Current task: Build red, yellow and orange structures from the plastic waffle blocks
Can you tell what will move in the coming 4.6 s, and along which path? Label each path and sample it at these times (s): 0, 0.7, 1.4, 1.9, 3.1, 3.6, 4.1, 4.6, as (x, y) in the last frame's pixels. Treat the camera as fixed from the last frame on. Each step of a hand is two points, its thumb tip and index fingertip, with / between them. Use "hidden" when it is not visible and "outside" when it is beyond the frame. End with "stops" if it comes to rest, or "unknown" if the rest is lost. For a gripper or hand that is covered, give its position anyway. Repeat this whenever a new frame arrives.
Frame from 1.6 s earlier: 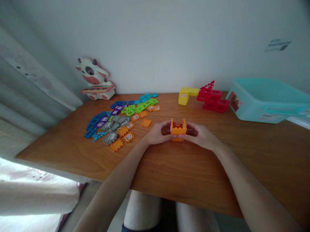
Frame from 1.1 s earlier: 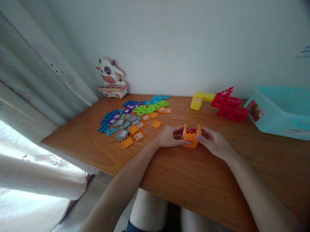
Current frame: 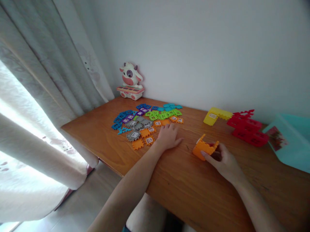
plain orange waffle tile: (173, 129) (182, 124) (223, 147) (228, 139) (204, 149) stops
left hand: (184, 140)/(178, 130) (180, 118)/(184, 123) (204, 142)/(200, 139) (207, 158)/(202, 141) (197, 152)/(203, 134) (200, 158)/(205, 139) (199, 156)/(205, 140) (202, 161)/(205, 141)
right hand: (201, 151)/(207, 146) (219, 146)/(218, 147) (227, 151)/(224, 150) (232, 140)/(232, 138) (207, 149)/(209, 146) (209, 148)/(209, 147) (212, 149)/(207, 147) (211, 149)/(207, 146)

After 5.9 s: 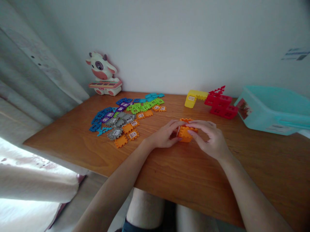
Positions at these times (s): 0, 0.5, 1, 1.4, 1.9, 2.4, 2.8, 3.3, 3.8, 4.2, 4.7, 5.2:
orange waffle block structure: (185, 131) (185, 131) (185, 132) (186, 130) (186, 131) (186, 131) (185, 132) (185, 126) (186, 124) (184, 129) (183, 131) (184, 132)
left hand: (181, 139)/(188, 124) (182, 141)/(189, 126) (184, 136)/(189, 127) (184, 135)/(188, 127) (183, 135)/(187, 126) (185, 138)/(185, 125) (185, 139)/(183, 126) (185, 138)/(181, 123) (184, 132)/(179, 116) (185, 128)/(178, 120) (185, 138)/(180, 124) (186, 138)/(181, 124)
right hand: (190, 131)/(186, 127) (187, 132)/(185, 130) (187, 131)/(185, 129) (189, 134)/(196, 116) (187, 136)/(186, 122) (188, 134)/(188, 123) (187, 136)/(184, 124) (190, 127)/(186, 120) (188, 130)/(190, 118) (182, 134)/(185, 125) (178, 140)/(185, 128) (179, 141)/(185, 130)

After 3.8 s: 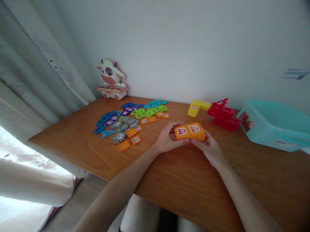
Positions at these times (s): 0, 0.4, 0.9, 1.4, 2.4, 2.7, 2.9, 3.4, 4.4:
orange waffle block structure: (189, 133) (187, 137) (186, 140) (187, 140) (193, 134) (192, 134) stops
plain orange waffle tile: (152, 119) (152, 119) (152, 119) (152, 119) (152, 119) (152, 119) (153, 118) (154, 118) (160, 118)
orange window tile: (138, 128) (138, 128) (138, 128) (138, 128) (138, 128) hidden hidden hidden (171, 132)
orange window tile: (144, 121) (144, 121) (144, 121) (144, 121) (144, 121) (144, 121) (147, 121) (147, 121) (165, 122)
left hand: (187, 141)/(182, 124) (188, 137)/(181, 128) (188, 147)/(183, 132) (189, 147)/(184, 133) (167, 129)/(159, 123) (159, 129)/(150, 124) (162, 130)/(154, 124) (158, 130)/(148, 123) (172, 139)/(164, 124)
right hand: (191, 139)/(193, 127) (185, 142)/(187, 133) (180, 148)/(187, 137) (181, 149)/(187, 139) (193, 133)/(202, 129) (190, 134)/(200, 129) (191, 134)/(200, 129) (189, 136)/(198, 129) (187, 136)/(197, 129)

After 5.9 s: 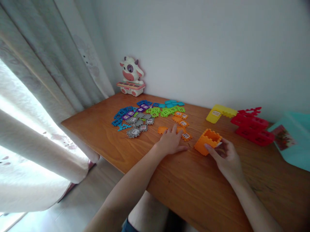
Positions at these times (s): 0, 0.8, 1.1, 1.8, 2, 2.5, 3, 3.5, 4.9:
orange waffle block structure: (207, 142) (208, 143) (208, 144) (215, 141) (215, 141) (216, 141) (212, 147) (211, 148) (207, 148)
plain orange waffle tile: (177, 119) hidden hidden hidden (177, 130) (178, 129) (193, 129) (197, 134) (221, 150)
plain orange waffle tile: (181, 130) (189, 128) (190, 128) (192, 134) stops
plain orange waffle tile: (162, 130) hidden hidden hidden hidden hidden hidden (172, 137) (172, 137)
orange window tile: (149, 138) (149, 138) (149, 138) (149, 138) (149, 138) (149, 138) (149, 138) (149, 138) (179, 143)
orange window tile: (178, 114) (181, 113) (182, 114) hidden hidden hidden (168, 129) stops
left hand: (188, 149)/(183, 132) (193, 133)/(190, 122) (193, 133)/(191, 125) (179, 134)/(181, 126) (178, 135)/(179, 128) (181, 125)/(177, 130) (195, 125)/(190, 128) (198, 129)/(195, 131) (183, 148)/(186, 141)
right hand: (205, 144)/(215, 138) (206, 145)/(214, 139) (206, 146)/(214, 141) (214, 142)/(224, 138) (213, 142)/(224, 137) (214, 142)/(226, 138) (209, 149)/(217, 137) (213, 150)/(219, 136) (226, 147)/(222, 145)

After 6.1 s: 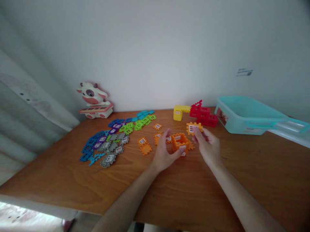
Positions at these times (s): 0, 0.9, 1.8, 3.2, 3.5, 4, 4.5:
orange waffle block structure: (180, 144) (180, 153) (182, 152) (181, 151) (180, 151) (178, 150) (174, 151)
orange window tile: (194, 128) (188, 134) (183, 144) (182, 146) (181, 146) (181, 145) (176, 146)
left hand: (181, 149)/(170, 130) (185, 160)/(177, 140) (178, 150)/(179, 148) (179, 152)/(179, 148) (179, 151)/(178, 149) (158, 137)/(159, 132) (146, 142)/(141, 138)
right hand: (193, 128)/(190, 131) (188, 131)/(187, 128) (183, 143)/(179, 139) (183, 150)/(181, 149) (182, 151)/(182, 150) (182, 149)/(183, 146) (180, 150)/(179, 134)

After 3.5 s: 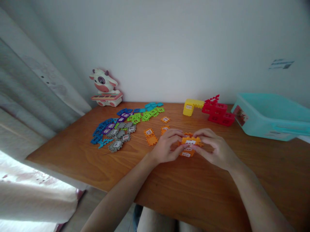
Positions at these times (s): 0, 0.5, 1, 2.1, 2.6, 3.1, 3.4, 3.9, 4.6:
orange waffle block structure: (189, 146) (187, 145) (182, 146) (182, 150) (186, 149) (182, 146) stops
orange window tile: (191, 141) (191, 141) (186, 141) (179, 142) (180, 138) (178, 133) (180, 130) stops
orange window tile: (149, 133) (149, 133) (149, 133) (173, 137) (191, 140) (211, 132) (202, 131) (191, 133) (185, 138)
left hand: (188, 146)/(187, 144) (167, 130)/(168, 125) (153, 133)/(148, 129) (174, 139)/(176, 135) (184, 151)/(175, 121) (178, 143)/(180, 131) (172, 132)/(170, 128) (178, 143)/(177, 137) (179, 142)/(177, 141)
right hand: (191, 146)/(191, 146) (191, 144)/(192, 142) (189, 145)/(189, 129) (188, 144)/(189, 134) (194, 143)/(192, 141) (203, 130)/(206, 132) (195, 131)/(202, 132) (194, 135)/(196, 130) (189, 141)/(188, 138)

